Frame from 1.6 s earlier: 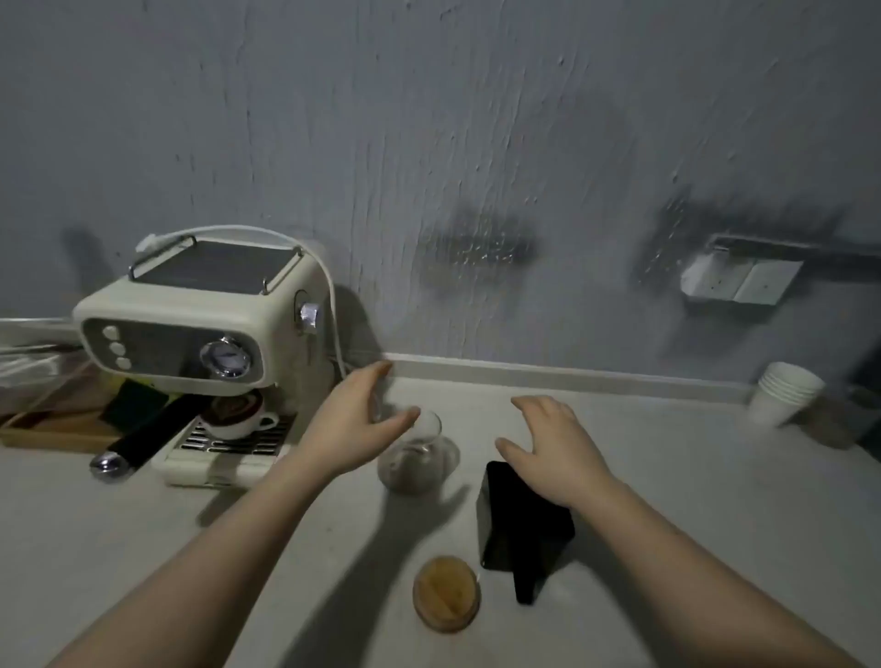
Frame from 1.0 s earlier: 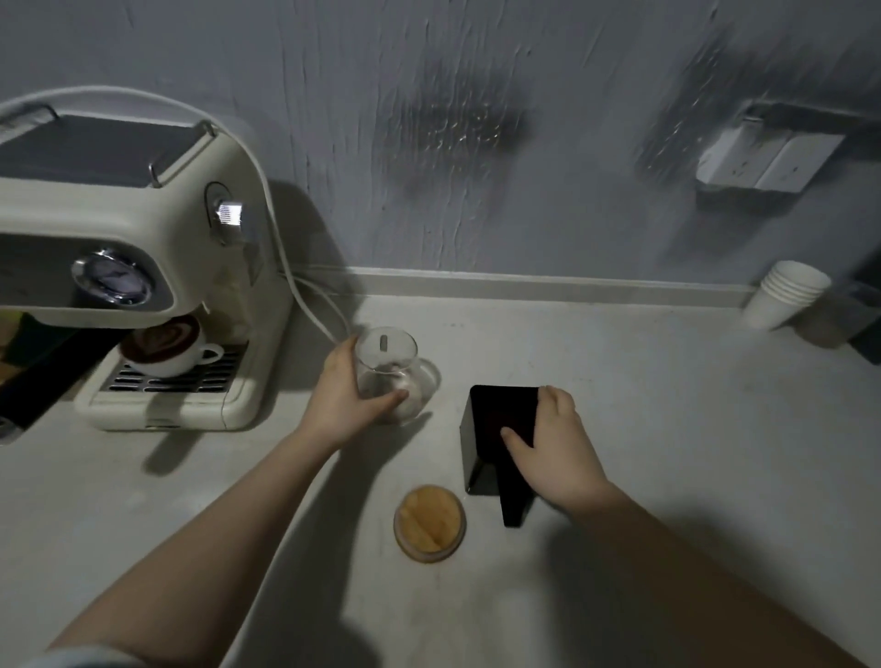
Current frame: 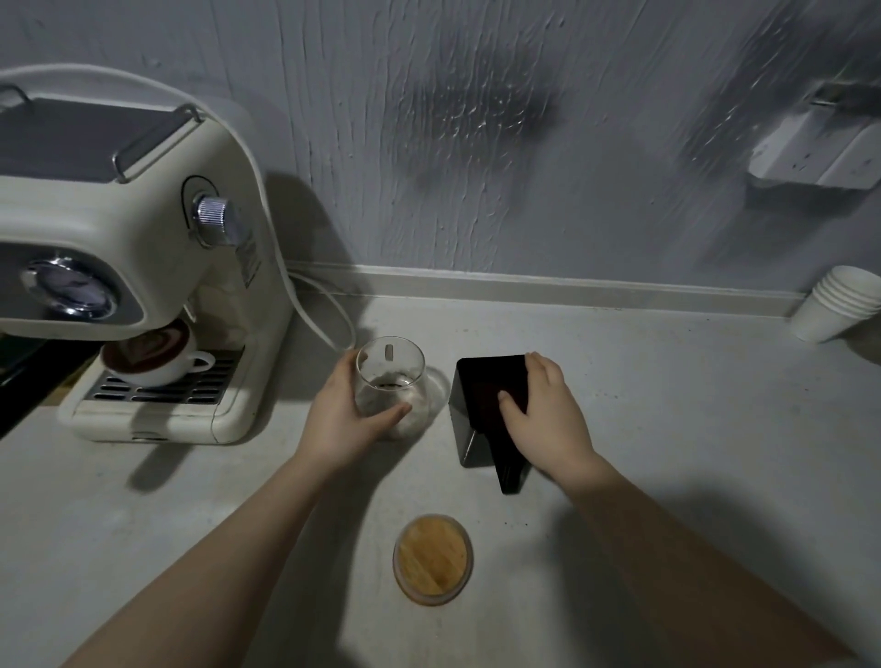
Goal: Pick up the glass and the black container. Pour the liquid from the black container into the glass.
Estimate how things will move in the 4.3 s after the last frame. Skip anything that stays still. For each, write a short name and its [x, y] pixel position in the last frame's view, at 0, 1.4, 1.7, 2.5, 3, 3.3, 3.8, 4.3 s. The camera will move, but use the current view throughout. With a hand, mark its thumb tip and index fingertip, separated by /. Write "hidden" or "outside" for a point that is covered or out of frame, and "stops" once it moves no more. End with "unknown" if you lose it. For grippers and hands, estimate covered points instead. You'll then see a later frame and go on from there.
clear glass jar: [392, 386] [388, 419] stops
black square container with handle: [493, 413] [506, 423] [493, 420] [437, 358] [424, 352] [421, 352] [408, 347] [397, 343]
left hand: [409, 406]/[371, 350] [405, 441]/[362, 379] stops
right hand: [501, 389]/[528, 353] [524, 429]/[513, 452] [526, 410]/[527, 440] [475, 334]/[505, 366] [451, 340]/[489, 360] [442, 342]/[481, 357] [427, 343]/[465, 349] [418, 342]/[458, 347]

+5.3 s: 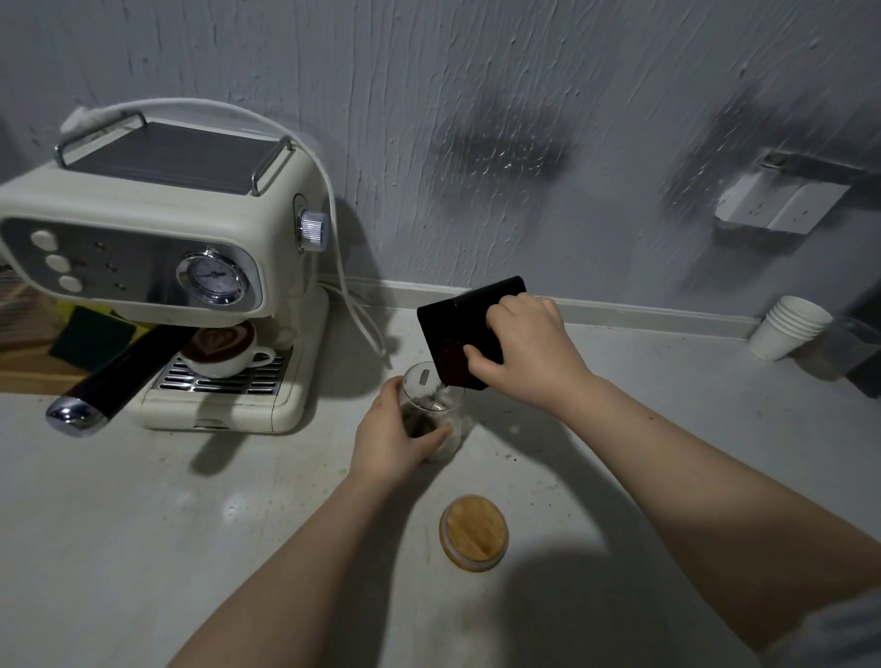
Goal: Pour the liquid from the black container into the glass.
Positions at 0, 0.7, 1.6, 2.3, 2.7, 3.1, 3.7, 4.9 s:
black square container with handle: [468, 329] [462, 327] [457, 327] [453, 326] stops
right hand: [468, 346]/[497, 341] [465, 349]/[494, 344] [467, 357]/[494, 347] [465, 360]/[491, 346] [466, 365]/[491, 351] [465, 366]/[490, 352] [463, 372]/[485, 354] [472, 373]/[491, 358]

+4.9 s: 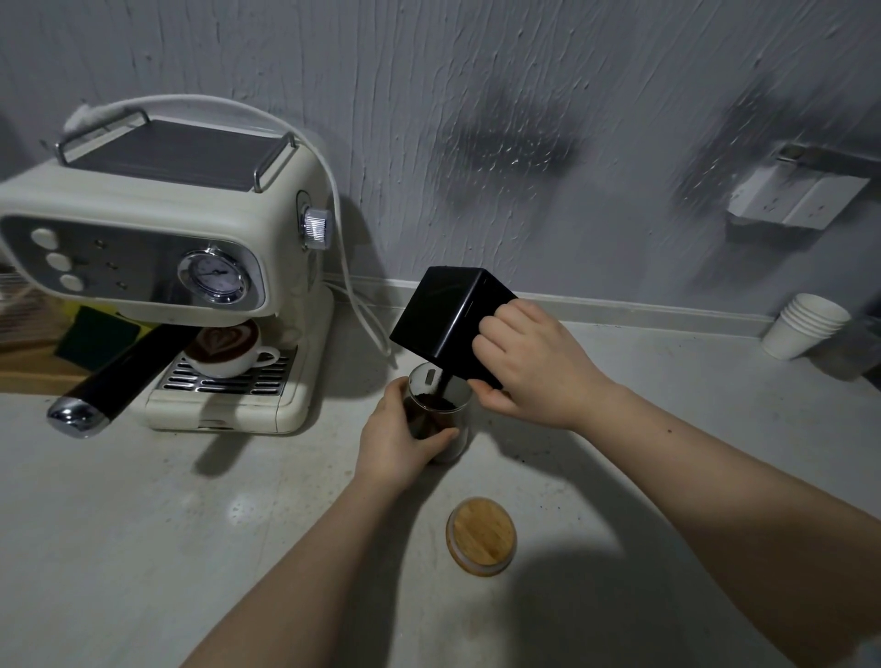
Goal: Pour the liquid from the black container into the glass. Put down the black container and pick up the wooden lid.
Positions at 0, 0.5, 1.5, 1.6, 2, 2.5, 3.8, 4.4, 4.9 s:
black square container with handle: [453, 324] [454, 313] [461, 340] [463, 338] [468, 334] [469, 335] [534, 370] [537, 380] [547, 386]
right hand: [479, 373]/[499, 357] [487, 364]/[503, 353] [494, 393]/[513, 380] [493, 389]/[513, 377] [497, 390]/[517, 379] [497, 391]/[517, 383] [554, 368]/[554, 393] [560, 382]/[547, 407] [554, 418]/[564, 406]

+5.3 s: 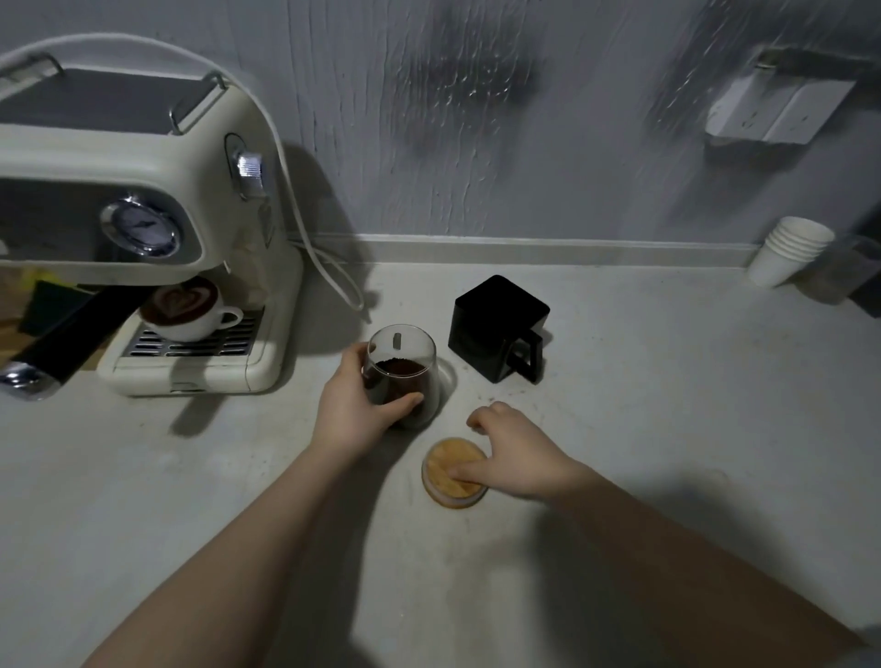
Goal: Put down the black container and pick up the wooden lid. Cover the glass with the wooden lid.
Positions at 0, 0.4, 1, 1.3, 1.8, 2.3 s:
round wooden lid: [454, 472] [454, 472] [468, 410] [445, 329] [397, 344] [396, 345]
right hand: [448, 468]/[467, 419] [437, 485]/[456, 430] [452, 415]/[465, 379] [436, 337]/[440, 310] [408, 358]/[391, 336] [410, 374]/[391, 336]

